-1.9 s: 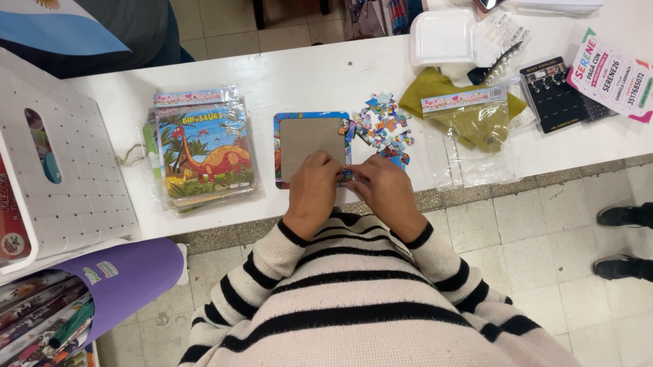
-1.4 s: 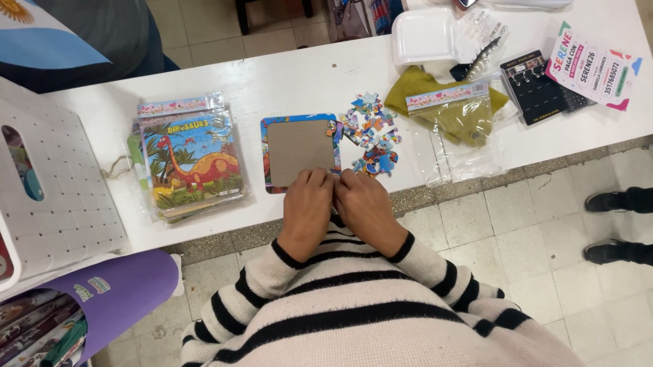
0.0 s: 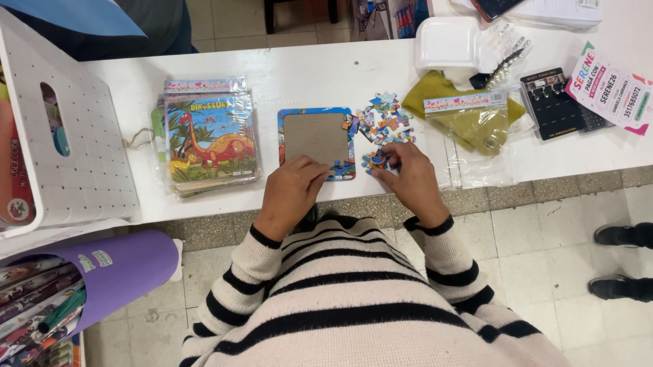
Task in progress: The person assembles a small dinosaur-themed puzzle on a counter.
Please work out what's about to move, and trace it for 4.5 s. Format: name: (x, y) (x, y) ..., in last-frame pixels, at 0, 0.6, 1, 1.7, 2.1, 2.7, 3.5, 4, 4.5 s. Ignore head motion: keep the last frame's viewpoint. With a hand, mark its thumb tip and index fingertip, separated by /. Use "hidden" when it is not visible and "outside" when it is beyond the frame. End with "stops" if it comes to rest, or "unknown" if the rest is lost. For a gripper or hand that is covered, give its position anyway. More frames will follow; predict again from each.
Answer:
left hand: (325, 175)/(326, 169) (344, 189)/(346, 183) (341, 191)/(346, 183) (341, 187)/(342, 176) (343, 195)/(348, 180) (350, 200)/(353, 184) (347, 195)/(349, 181) (352, 157)/(354, 155) (367, 151)/(367, 129)
right hand: (373, 173)/(385, 155) (374, 175)/(382, 154) (377, 179)/(383, 168) (376, 175)/(385, 154) (373, 169)/(383, 151) (376, 161)/(384, 140) (401, 130)/(399, 125) (406, 149)/(411, 138) (396, 157)/(409, 147)

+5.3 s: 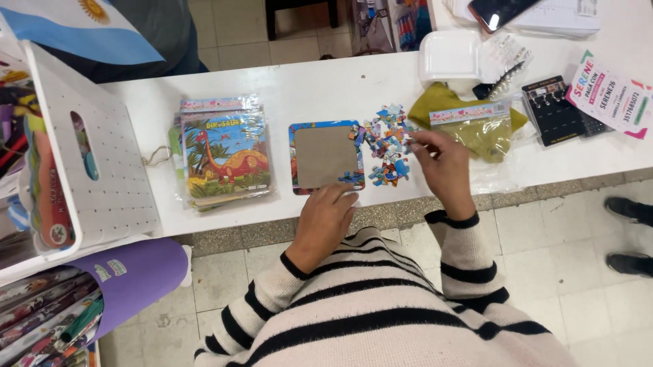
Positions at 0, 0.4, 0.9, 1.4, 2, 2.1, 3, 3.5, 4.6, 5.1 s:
blue and purple puzzle piece: (357, 135) (357, 135) (357, 135) (357, 135) (357, 135) (357, 135) (357, 135) (357, 135) (339, 167) (337, 165)
left hand: (355, 211)/(356, 198) (364, 216)/(366, 186) (369, 210)/(372, 179) (366, 210)/(378, 191) (368, 207)/(378, 187) (371, 204)/(381, 183) (368, 210)/(368, 171) (369, 203)/(361, 171) (340, 174)/(338, 153) (331, 171)/(333, 155)
right hand: (415, 145)/(418, 132) (401, 164)/(399, 149) (400, 170)/(402, 155) (389, 177)/(397, 170) (393, 172)/(398, 167) (394, 173)/(397, 169) (390, 153)/(380, 133) (376, 152)/(366, 135) (348, 167)/(342, 163) (352, 167)/(346, 158)

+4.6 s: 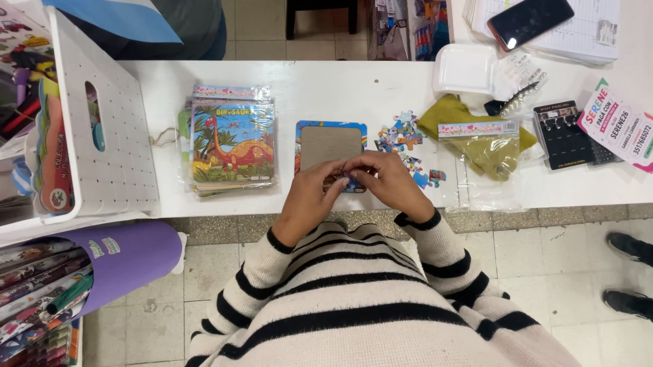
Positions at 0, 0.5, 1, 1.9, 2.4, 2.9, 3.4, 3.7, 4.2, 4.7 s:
blue and purple puzzle piece: (345, 173) (342, 172) (345, 171) (348, 170) (325, 163) (341, 178) (336, 176) (336, 178) (342, 176) (306, 159)
left hand: (343, 181)/(342, 159) (334, 177)/(338, 161) (337, 172)/(344, 159) (335, 171)/(344, 152) (312, 165)/(314, 152) (332, 179)/(333, 174) (327, 176)/(330, 178) (329, 180)/(330, 178) (299, 157)/(300, 165) (307, 199)/(307, 184)
right hand: (352, 174)/(346, 169) (355, 174)/(350, 165) (352, 176)/(346, 163) (355, 173)/(350, 156) (356, 173)/(351, 157) (350, 179)/(343, 166) (346, 178)/(342, 168) (343, 180)/(338, 169) (353, 176)/(349, 163) (316, 155)/(310, 146)

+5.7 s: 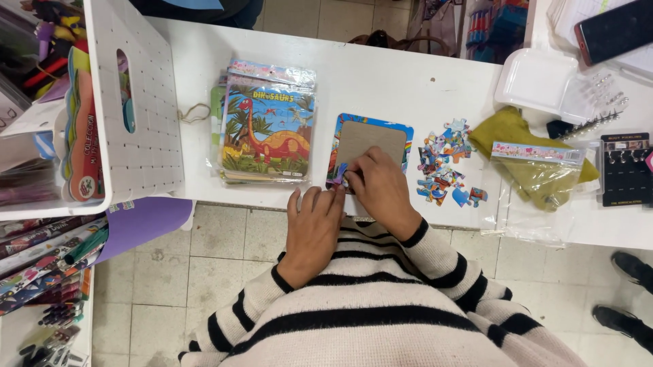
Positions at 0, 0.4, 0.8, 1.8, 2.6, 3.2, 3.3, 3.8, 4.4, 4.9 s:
blue and purple puzzle piece: (340, 173) (339, 178) (342, 180) (354, 208) stops
light blue and white puzzle piece: hidden hidden hidden hidden hidden (440, 175) (441, 175) (418, 179) (365, 210) (371, 208)
left hand: (341, 213)/(341, 186) (342, 212)/(341, 185) (335, 217)/(340, 188) (340, 208)/(337, 186) (339, 202)/(332, 180) (350, 211)/(350, 200) (353, 213)/(353, 202) (334, 201)/(334, 190) (358, 218)/(362, 196) (351, 209)/(360, 194)
right hand: (348, 174)/(354, 172) (345, 174)/(351, 172) (349, 187)/(345, 176) (391, 211)/(387, 198) (390, 201)/(386, 189) (427, 177)/(443, 166) (427, 176)/(444, 169) (423, 183)/(422, 174) (375, 210)/(372, 188) (381, 210)/(377, 196)

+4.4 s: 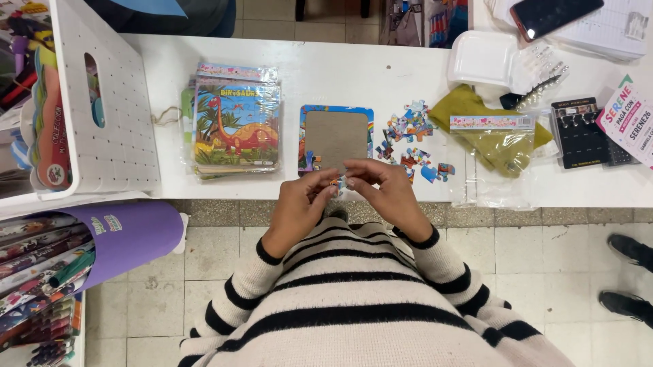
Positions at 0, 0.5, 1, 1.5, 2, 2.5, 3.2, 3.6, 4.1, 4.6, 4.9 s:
light blue and white puzzle piece: (341, 183) (347, 181) (414, 132) hidden hidden hidden hidden hidden hidden hidden hidden
orange puzzle piece: hidden hidden hidden (406, 138) (409, 134) (380, 162) (338, 176) (333, 178) (334, 179) (333, 179) (369, 165)
left hand: (334, 190)/(336, 170) (328, 183)/(335, 170) (357, 189)/(364, 176) (355, 196)/(360, 184) (354, 199)/(357, 188) (330, 173)/(332, 160) (329, 203)/(326, 187) (329, 204)/(328, 188) (327, 205)/(328, 189) (327, 204)/(327, 190) (324, 201)/(323, 189)
right hand: (350, 183)/(346, 164) (356, 182)/(352, 170) (409, 141)/(417, 130) (428, 144)/(430, 133) (405, 141)/(413, 131) (385, 169)/(377, 157) (349, 178)/(344, 164) (340, 179)/(341, 169) (342, 179)/(344, 171) (341, 180)/(344, 171) (381, 166)/(378, 156)

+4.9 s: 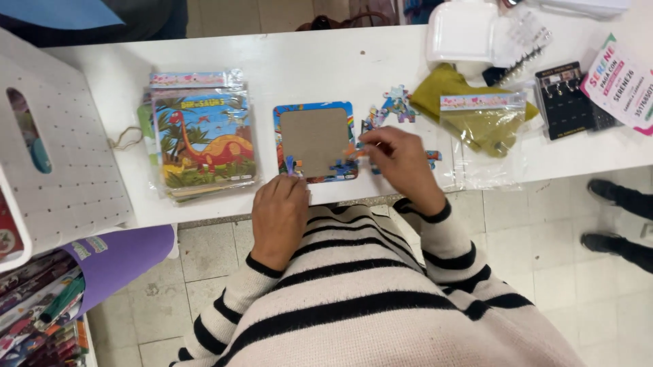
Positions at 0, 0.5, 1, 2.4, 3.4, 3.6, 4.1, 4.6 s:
orange puzzle piece: (353, 151) (358, 146) (355, 143) (319, 168) (308, 162) stops
left hand: (309, 196)/(305, 183) (310, 186)/(303, 183) (335, 188)/(332, 170) (304, 189)/(306, 177) (305, 188)/(305, 177) (305, 189)/(305, 177) (309, 188)/(304, 170) (307, 191)/(304, 170)
right hand: (366, 152)/(362, 141) (404, 145)/(410, 132) (369, 160)/(367, 136) (332, 165)/(326, 156) (315, 163)/(312, 157) (315, 164)/(313, 157) (314, 173)/(310, 163) (323, 181)/(319, 163)

